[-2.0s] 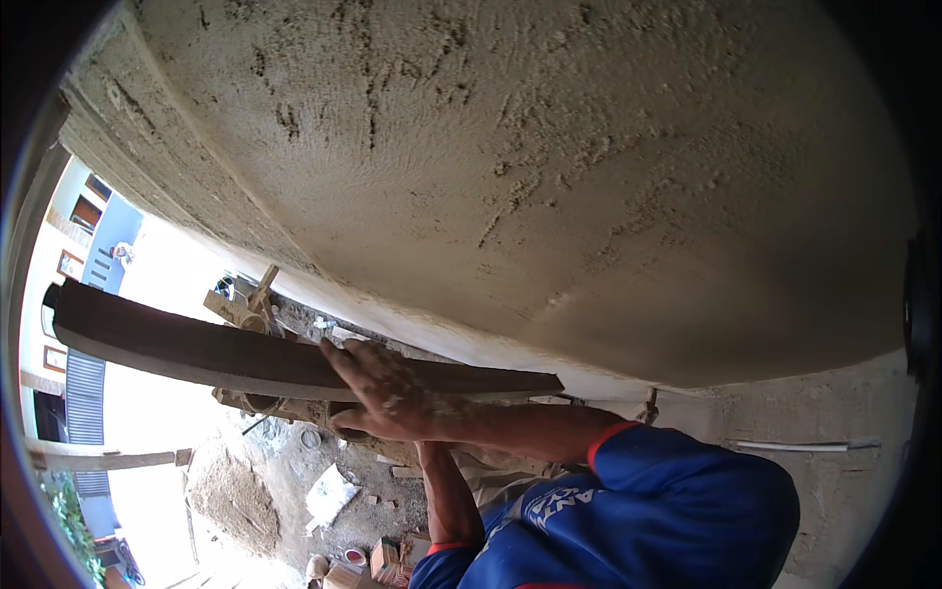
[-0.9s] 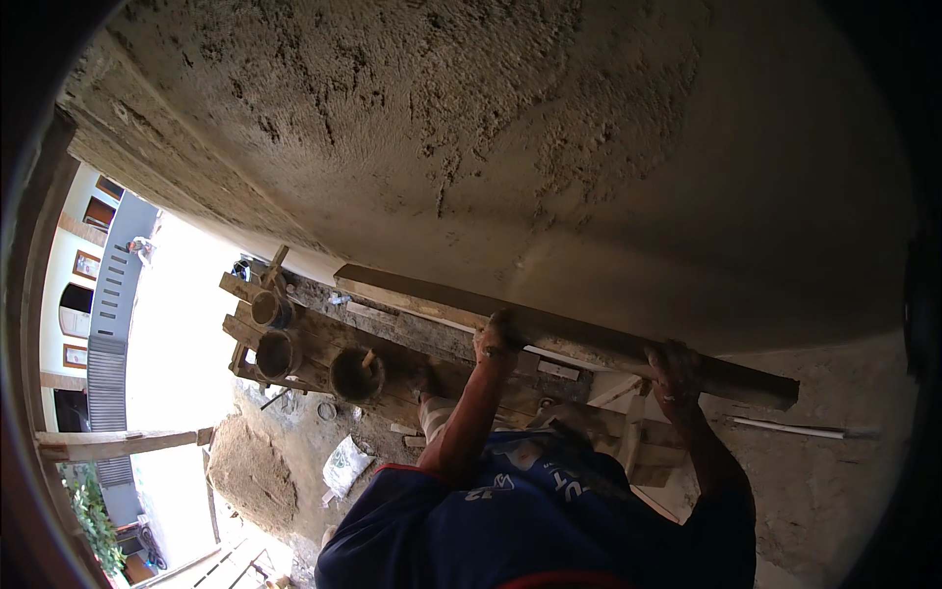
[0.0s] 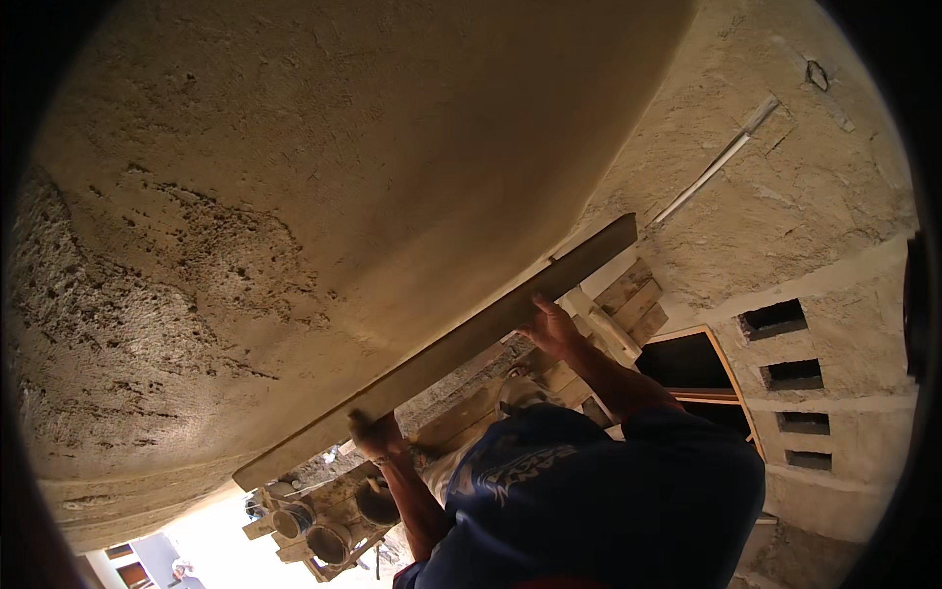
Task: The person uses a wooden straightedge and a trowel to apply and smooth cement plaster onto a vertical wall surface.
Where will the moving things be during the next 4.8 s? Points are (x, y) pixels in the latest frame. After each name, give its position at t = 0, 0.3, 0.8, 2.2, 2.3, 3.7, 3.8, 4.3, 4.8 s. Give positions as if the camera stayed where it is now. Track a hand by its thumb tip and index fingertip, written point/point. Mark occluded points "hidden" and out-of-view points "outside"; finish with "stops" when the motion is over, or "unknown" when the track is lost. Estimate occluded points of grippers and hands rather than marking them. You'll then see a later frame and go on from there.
long wooden straightedge: (449, 353) (459, 359) (446, 319) (391, 305) (390, 304) (346, 299) (310, 304) (233, 299) (195, 279)
left hand: (350, 417)/(352, 396) (359, 422)/(365, 402) (405, 400)/(412, 390) (329, 351)/(345, 349) (328, 351)/(345, 349) (272, 359)/(286, 355) (228, 372)/(243, 365) (140, 388)/(155, 372) (102, 370)/(119, 355)
right hand: (536, 296)/(525, 291) (558, 298)/(546, 277) (408, 390)/(398, 326) (487, 233)/(482, 224) (486, 233)/(481, 225) (563, 163)/(555, 148) (549, 157)/(540, 142) (511, 136)/(495, 111) (528, 101)/(521, 71)

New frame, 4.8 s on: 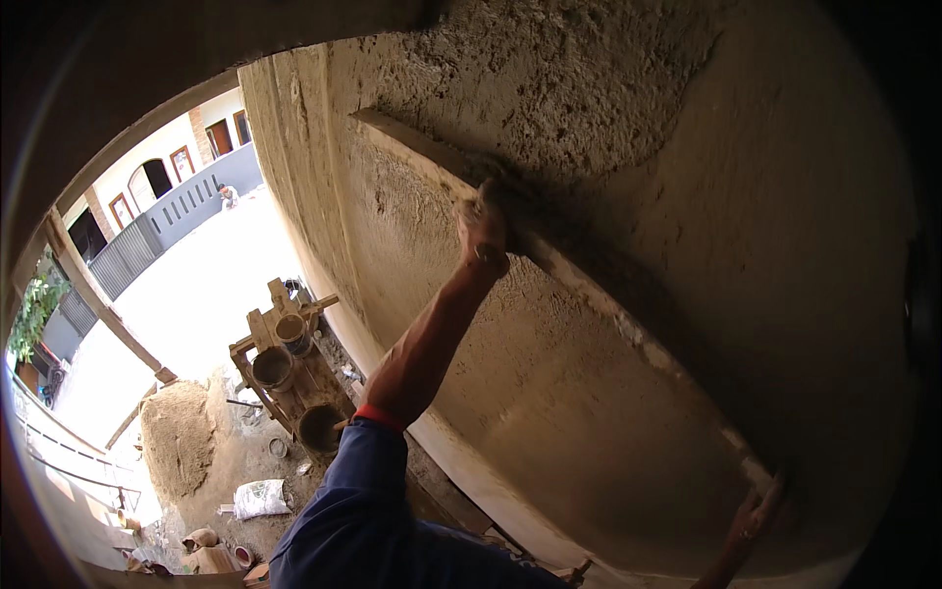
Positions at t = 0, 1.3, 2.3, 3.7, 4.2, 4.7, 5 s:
long wooden straightedge: (581, 280) (611, 232) (686, 209) (442, 430) (386, 380) (461, 399) (554, 425)
left hand: (482, 176)/(485, 189) (520, 164)/(505, 142) (560, 169)/(549, 108) (378, 412)/(400, 398) (354, 428)/(359, 416) (378, 414)/(396, 411) (458, 388)/(468, 392)
right hand: (759, 493)/(781, 475) (798, 477)/(821, 453) (833, 466)/(857, 441) (815, 403)/(791, 357) (350, 360)/(331, 346) (638, 366)/(575, 311) (741, 483)/(737, 454)

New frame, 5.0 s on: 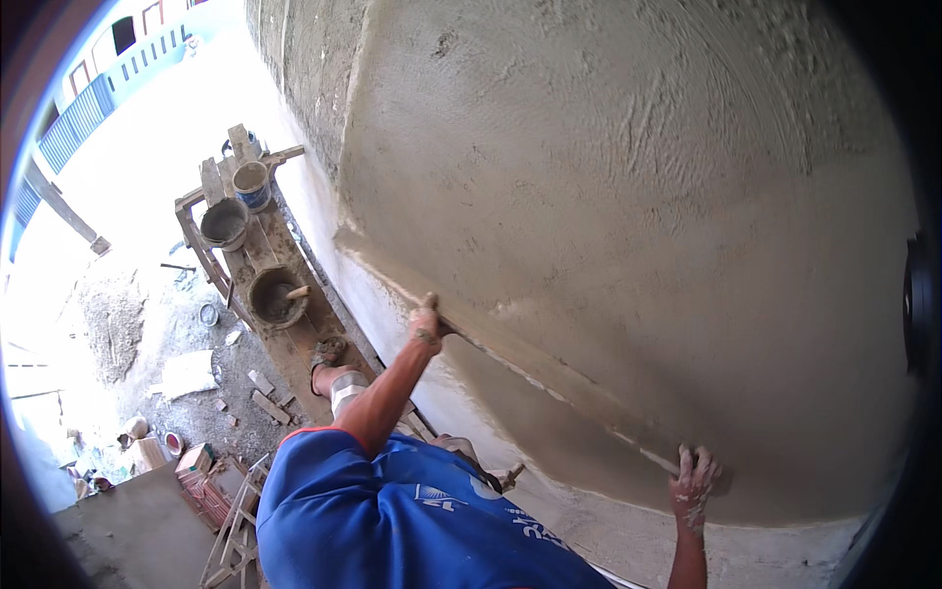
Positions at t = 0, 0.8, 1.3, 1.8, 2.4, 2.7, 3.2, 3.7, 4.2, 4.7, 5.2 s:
long wooden straightedge: (530, 361) (549, 323) (582, 219) (635, 134) (628, 177) (661, 100) (714, 103) (752, 211) (787, 280) (805, 277) (843, 260)
left hand: (430, 291)/(436, 295) (507, 257)/(502, 267) (504, 93)/(491, 112) outside/(516, 4) (567, 42)/(545, 63) outside outside (715, 44)/(684, 52) (808, 181)/(775, 163) (820, 180)/(790, 162) (823, 148)/(816, 119)
right hand: (677, 468)/(684, 445) (630, 463)/(645, 458) (659, 413)/(680, 406) (709, 376)/(741, 358) (697, 428)/(725, 415) (721, 384)/(753, 374) (745, 361)/(781, 347) (750, 455)/(776, 450) (754, 490)/(771, 488) (769, 489)/(786, 489) (794, 482)/(809, 483)

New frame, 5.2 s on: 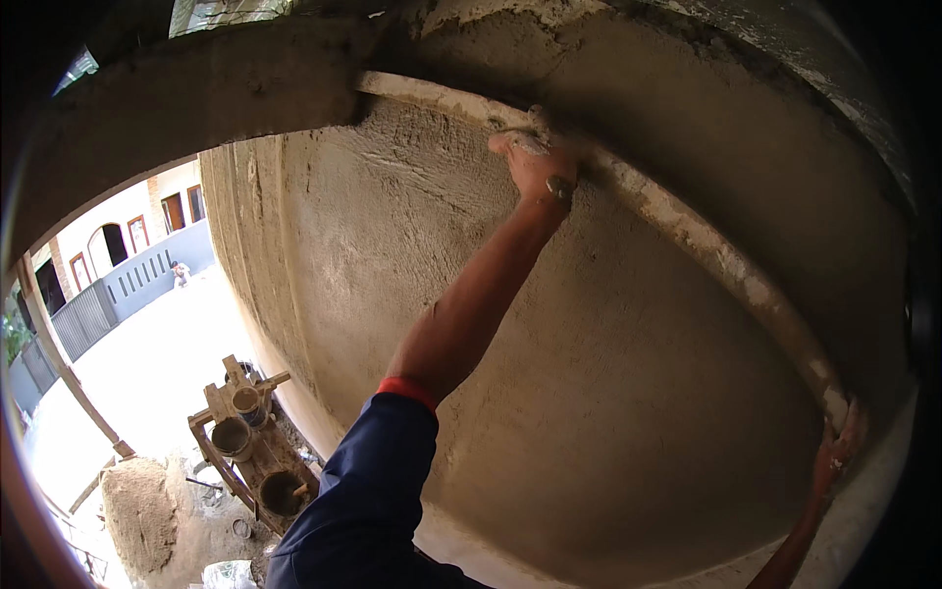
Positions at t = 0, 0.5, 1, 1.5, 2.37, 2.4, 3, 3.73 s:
long wooden straightedge: (655, 199) (673, 169) (753, 166) (630, 326) (321, 425) (318, 419) (306, 415) (249, 391)
left hand: (554, 144)/(524, 133) (569, 117)/(544, 105) (674, 94)/(641, 93) (555, 276)/(542, 281) (295, 446)/(307, 443) (293, 447)/(305, 445) (289, 472)/(298, 473) (249, 430)/(268, 428)
right hand: (836, 420)/(855, 399) (853, 396)/(872, 372) (873, 418)/(889, 402) (840, 494)/(863, 467) (439, 326)/(433, 288) (400, 325)/(397, 287) (253, 367)/(246, 361) (240, 337)/(218, 333)

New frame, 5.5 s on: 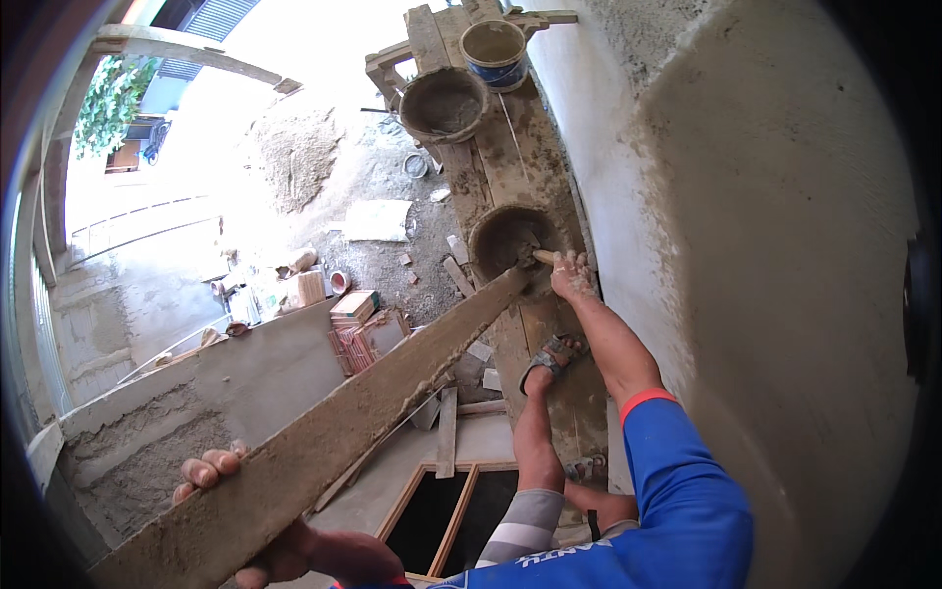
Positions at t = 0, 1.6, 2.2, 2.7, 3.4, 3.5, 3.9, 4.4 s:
long wooden straightedge: (346, 420) (239, 523) hidden hidden outside outside outside (775, 567)
wooden-handled trowel: (537, 256) (527, 288) (552, 283) stops
right hand: (558, 268)/(559, 253) (535, 321)/(545, 303) (491, 519)/(551, 451) outside/(741, 580) unknown

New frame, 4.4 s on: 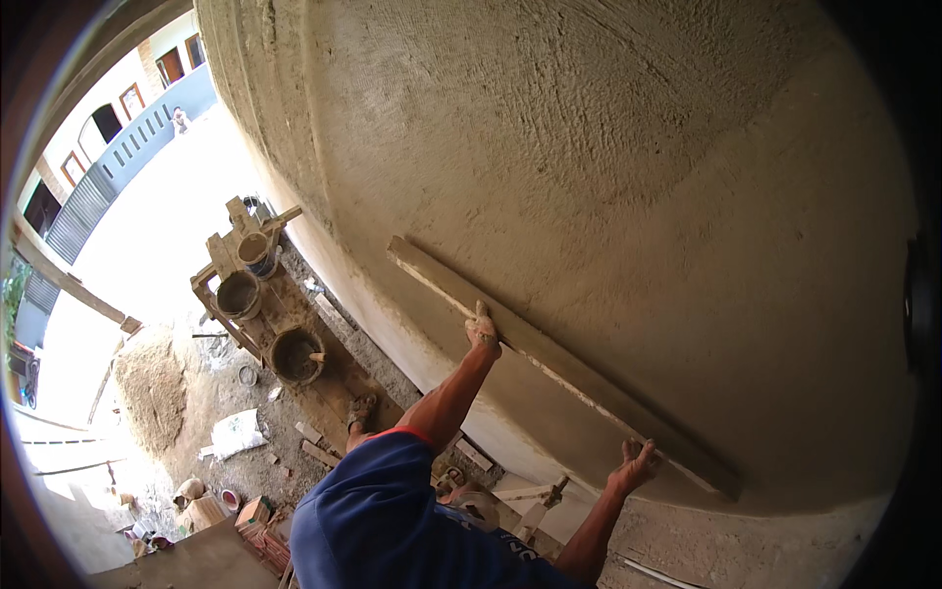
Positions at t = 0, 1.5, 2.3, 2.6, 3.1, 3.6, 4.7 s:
long wooden straightedge: (559, 368) (553, 96) (741, 231) (775, 226) (827, 167) (854, 167) (899, 220)
left hand: (478, 301)/(482, 316) outside (733, 137)/(682, 123) (762, 116)/(730, 115) (771, 91)/(751, 27) (775, 66)/(762, 5) unknown
right hand: (652, 441)/(654, 441) (710, 376)/(741, 365) (787, 478)/(806, 474) (789, 478)/(807, 471) (826, 462)/(846, 454) (845, 464)/(863, 456) (859, 477)/(873, 476)

